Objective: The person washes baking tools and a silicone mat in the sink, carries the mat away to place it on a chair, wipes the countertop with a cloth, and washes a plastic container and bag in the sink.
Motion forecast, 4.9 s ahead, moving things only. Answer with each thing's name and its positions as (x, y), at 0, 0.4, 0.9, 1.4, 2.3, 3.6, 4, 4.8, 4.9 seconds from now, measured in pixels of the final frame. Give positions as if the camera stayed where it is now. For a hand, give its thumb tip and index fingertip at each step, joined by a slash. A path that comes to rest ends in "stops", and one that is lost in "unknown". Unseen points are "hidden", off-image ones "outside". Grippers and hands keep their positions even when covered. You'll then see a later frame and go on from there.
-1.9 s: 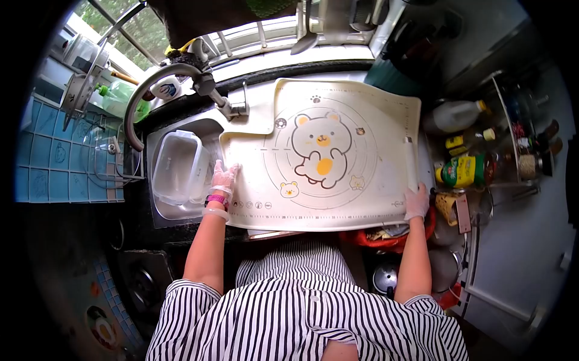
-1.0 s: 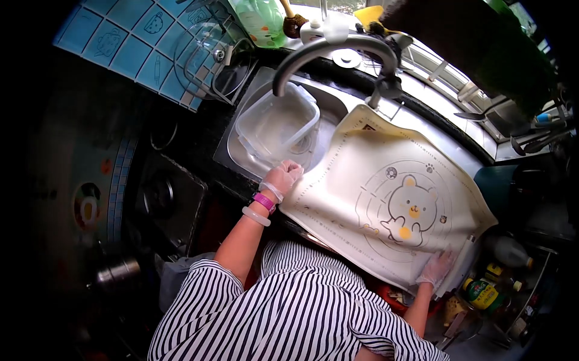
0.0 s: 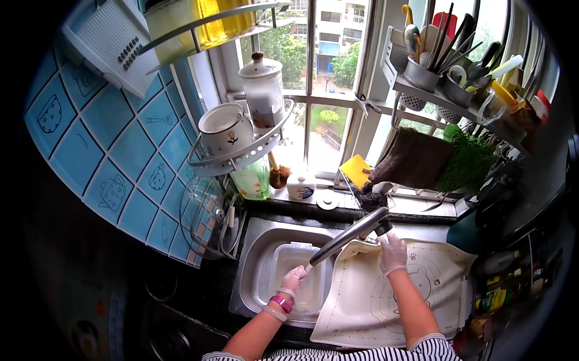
cream silicone baking mat with bear print: (398, 291) (398, 291) (408, 294) (413, 295) (349, 297) (294, 298) stops
white plastic dough scraper: hidden hidden hidden (431, 322) (419, 304) (295, 271) (306, 275) (314, 266) (314, 266)
metal faucet lever: (384, 235) (373, 241) stops
left hand: (301, 270)/(305, 272) (303, 265)/(307, 267) (356, 301)/(340, 288) (351, 313)/(332, 298) (199, 279)/(204, 267) (283, 262)/(288, 269) (294, 266)/(302, 265) (312, 264)/(312, 262) (311, 264)/(312, 262)
right hand: (383, 252)/(380, 239) (435, 309)/(451, 308) (435, 314)/(448, 318) (438, 315)/(441, 313) (429, 294)/(428, 295) (302, 268)/(303, 267) (313, 270)/(311, 270) (388, 195)/(390, 192) (379, 186)/(381, 183)

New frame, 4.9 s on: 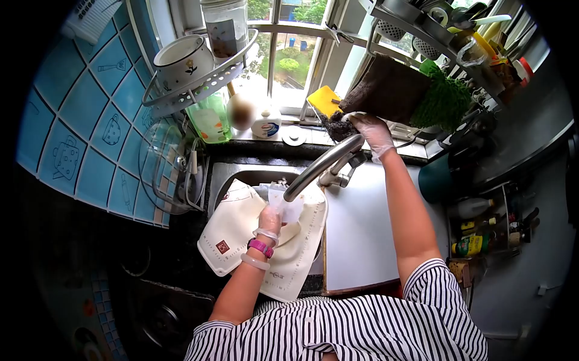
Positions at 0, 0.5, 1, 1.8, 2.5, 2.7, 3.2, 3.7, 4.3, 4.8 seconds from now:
white plastic dough scraper: (287, 206) (286, 209) (282, 209) (270, 220) (270, 222) (268, 221) (264, 217) (263, 216) (270, 226) (274, 222)
steel wool scrubber: (340, 128) (334, 125) (382, 170) (267, 213) (272, 213) (267, 207) (278, 212) (281, 220) (287, 216) (315, 199)
left hand: (283, 204)/(283, 202) (281, 207)/(282, 203) (278, 214)/(277, 205) (275, 229)/(277, 213) (284, 226)/(284, 216) (282, 229)/(280, 214) (272, 224)/(268, 209) (270, 224)/(266, 208) (270, 234)/(267, 220) (271, 231)/(269, 221)
right hand: (352, 115)/(352, 114) (342, 128)/(346, 122) (373, 182)/(379, 172) (268, 221)/(270, 213) (271, 223)/(272, 213) (264, 216)/(267, 208) (277, 217)/(277, 206) (274, 214)/(278, 205) (279, 208)/(281, 202) (311, 194)/(317, 194)

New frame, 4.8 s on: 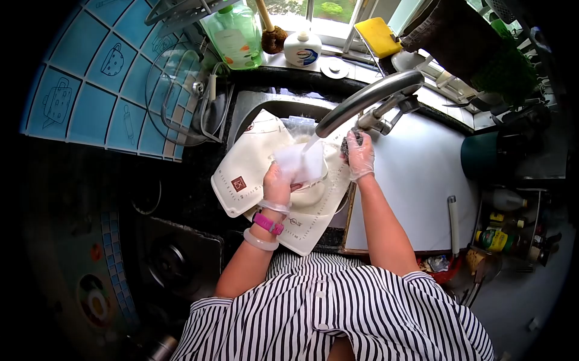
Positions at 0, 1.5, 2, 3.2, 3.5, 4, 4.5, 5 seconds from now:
white plastic dough scraper: (300, 162) (307, 160) (302, 147) (306, 157) (312, 160) (315, 166) (313, 155) (314, 154)
steel wool scrubber: (351, 143) (320, 164) (299, 154) (318, 161) (327, 149) (335, 131) (331, 143) (367, 169)
left hand: (295, 172)/(294, 160) (296, 170)/(303, 168) (286, 148)/(306, 143) (298, 148)/(304, 147) (309, 159)/(306, 152) (312, 166)/(311, 158) (309, 148)/(312, 136) (312, 153)/(312, 148)
right hand: (347, 136)/(354, 137) (328, 146)/(316, 141) (299, 155)/(307, 137) (322, 145)/(326, 139) (328, 136)/(336, 136) (332, 122)/(340, 124) (336, 136)/(339, 134) (358, 178)/(372, 157)

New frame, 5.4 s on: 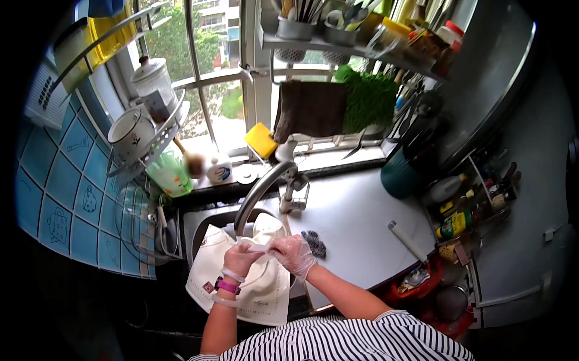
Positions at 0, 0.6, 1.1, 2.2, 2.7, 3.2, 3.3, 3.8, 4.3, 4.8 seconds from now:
white plastic dough scraper: (259, 246) (233, 78) (246, 11) outside outside outside outside (268, 7) (259, 4) (265, 15)
left hand: (263, 252)/(255, 249) (222, 245)/(221, 243) (220, 281)/(218, 279) (222, 278)/(220, 277) (220, 279)/(219, 277) (221, 279)/(220, 277) (221, 278)/(220, 276) (231, 269)/(231, 267) (241, 268)/(239, 265) (239, 272)/(237, 269)
right hand: (273, 251)/(274, 247) (274, 65)/(224, 43) outside outside outside outside outside outside outside outside

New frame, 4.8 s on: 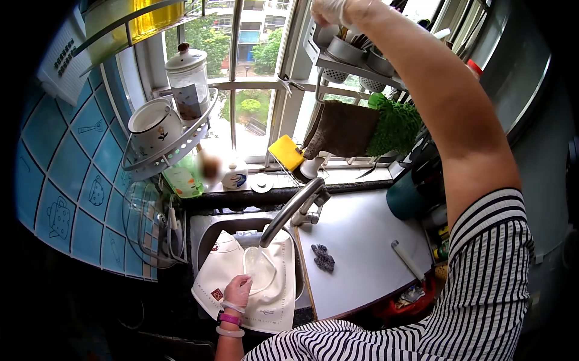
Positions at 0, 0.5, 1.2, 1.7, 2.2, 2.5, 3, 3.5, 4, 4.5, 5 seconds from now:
white rolling pin: (408, 260) (408, 260) (389, 247) (265, 265) (238, 255) (264, 265) (262, 254) (251, 267) (283, 270) (362, 250) (459, 191)
left hand: (251, 281)/(248, 278) (256, 262)/(263, 266) (254, 246)/(254, 245) (247, 238)/(248, 240) (248, 247)/(250, 248) (243, 238)/(245, 242) (247, 232)/(249, 241) (205, 232)/(208, 244) (243, 242)/(245, 246) (246, 258)/(248, 259) (252, 260)/(249, 257)
right hand: (333, 10)/(331, 9) (394, 104)/(377, 81) (391, 262)/(395, 254) (261, 248)/(259, 267) (261, 272)/(265, 261) (284, 283)/(283, 284) (257, 267)/(259, 255) (275, 284)/(276, 277) (301, 285)/(305, 272) (379, 261)/(378, 245) (470, 196)/(472, 190)

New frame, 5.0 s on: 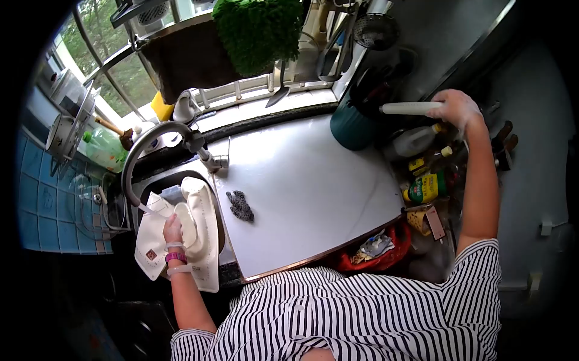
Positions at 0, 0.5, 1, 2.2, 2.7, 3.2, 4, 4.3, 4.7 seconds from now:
cream silicone baking mat with bear print: (185, 235) (185, 238) (183, 237) (184, 226) (188, 205) (220, 198) (250, 207) (258, 208) (256, 203)
white rolling pin: (416, 108) (389, 95) hidden hidden hidden (352, 106) stops
left hand: (176, 217)/(176, 214) (164, 239)/(162, 235) (153, 232)/(153, 233) (170, 227)/(174, 228) (170, 231)/(169, 228) (164, 224)/(159, 216) (180, 211)/(184, 202) (183, 204)/(190, 204) (181, 206)/(184, 200)
right hand: (434, 114)/(437, 106) (406, 79)/(411, 69) (216, 235)/(217, 217) (153, 191)/(154, 187) (145, 169)/(146, 165) (242, 182)/(241, 173) (287, 183)/(282, 172) (293, 187)/(288, 170) (279, 167)/(274, 142)

